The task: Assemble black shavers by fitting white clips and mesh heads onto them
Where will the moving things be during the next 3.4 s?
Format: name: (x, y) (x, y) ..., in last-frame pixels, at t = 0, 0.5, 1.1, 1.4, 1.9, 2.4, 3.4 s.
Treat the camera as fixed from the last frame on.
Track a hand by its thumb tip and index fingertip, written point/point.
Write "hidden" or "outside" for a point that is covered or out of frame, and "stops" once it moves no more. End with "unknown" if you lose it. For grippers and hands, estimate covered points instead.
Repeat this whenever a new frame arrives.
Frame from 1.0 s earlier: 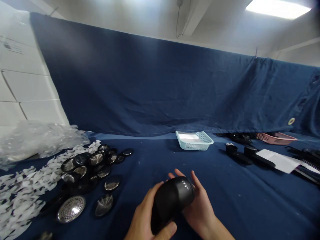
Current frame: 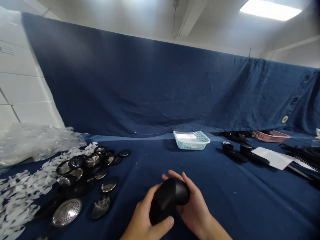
black shaver body: (169, 199) (153, 183) (162, 184) (162, 185) (165, 187) (173, 180) (158, 194)
left hand: (170, 218)/(165, 186) (152, 181)/(158, 190) (163, 193)/(162, 189) (163, 193)/(163, 188) (164, 195)/(162, 182) (166, 198)/(163, 184) (160, 194)/(157, 181)
right hand: (182, 172)/(170, 171) (170, 180)/(168, 172) (177, 175)/(170, 182) (177, 176)/(171, 182) (180, 176)/(175, 183) (188, 171)/(183, 178) (168, 184)/(165, 186)

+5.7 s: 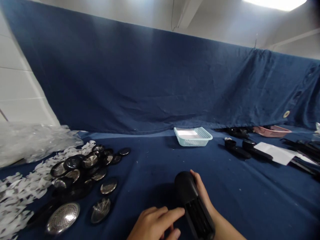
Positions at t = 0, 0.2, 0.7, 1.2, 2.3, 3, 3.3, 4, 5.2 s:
black shaver body: (194, 203) (196, 204) (195, 202) (190, 198) (189, 191) (185, 186) (178, 191) (173, 201) (169, 190)
left hand: (176, 232)/(186, 215) (179, 234)/(187, 212) outside/(192, 222) outside/(194, 235) outside/(187, 227) (178, 228)/(178, 220) (171, 206)/(168, 219) (168, 204)/(162, 217) (168, 202)/(157, 212)
right hand: (189, 169)/(185, 181) (190, 169)/(185, 185) (191, 168)/(187, 181) (188, 168)/(185, 183) (200, 168)/(186, 183) (197, 167)/(182, 176) (190, 168)/(179, 183) (182, 174)/(175, 182) (171, 182)/(170, 169)

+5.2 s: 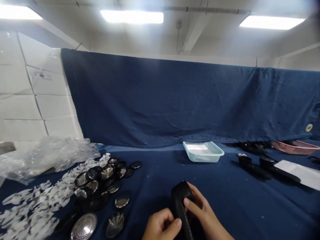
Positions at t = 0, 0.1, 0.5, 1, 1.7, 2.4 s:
black shaver body: (183, 207) (182, 206) (178, 201) (170, 209) (177, 211) (177, 220)
left hand: (182, 220)/(172, 231) (183, 221)/(172, 232) (183, 222)/(178, 231) (163, 195)/(164, 201) (175, 219)/(174, 198) (181, 234)/(180, 202)
right hand: (185, 198)/(183, 184) (183, 202)/(182, 184) (181, 211)/(181, 184) (181, 217)/(179, 189) (184, 208)/(183, 185) (181, 238)/(179, 196)

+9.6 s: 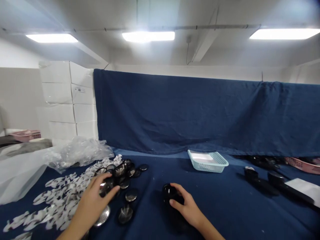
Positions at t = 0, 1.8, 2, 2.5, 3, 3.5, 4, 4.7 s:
black shaver body: (173, 202) (174, 214) (177, 215) (176, 212) (165, 200) (161, 207) stops
round metal mesh head: (106, 187) (144, 212) stops
white plastic clip: hidden hidden hidden (158, 189) (164, 188) (166, 194) (169, 200) (172, 201)
right hand: (172, 202)/(171, 186) (175, 201)/(174, 188) (175, 201)/(174, 188) (177, 201)/(175, 190) (171, 218)/(167, 200) (173, 214)/(172, 196) (173, 207)/(171, 200) (177, 204)/(175, 207)

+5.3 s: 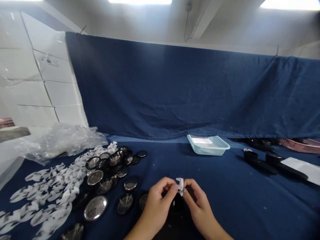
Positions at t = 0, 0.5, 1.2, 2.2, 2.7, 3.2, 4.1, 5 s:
white plastic clip: (180, 186) (177, 182) (178, 182) (173, 192) (174, 194) (173, 197) stops
left hand: (179, 184)/(180, 190) (176, 181)/(178, 192) (173, 189)/(176, 177) (172, 189)/(173, 190) (172, 190)/(173, 192) (171, 191)/(172, 195) (171, 192)/(172, 197) (172, 196)/(172, 198)
right hand: (182, 188)/(181, 190) (183, 187)/(181, 177) (182, 189)/(179, 180) (178, 190)/(176, 197) (178, 193)/(175, 193) (177, 194)/(176, 197) (178, 192)/(177, 197) (178, 197)/(177, 196)

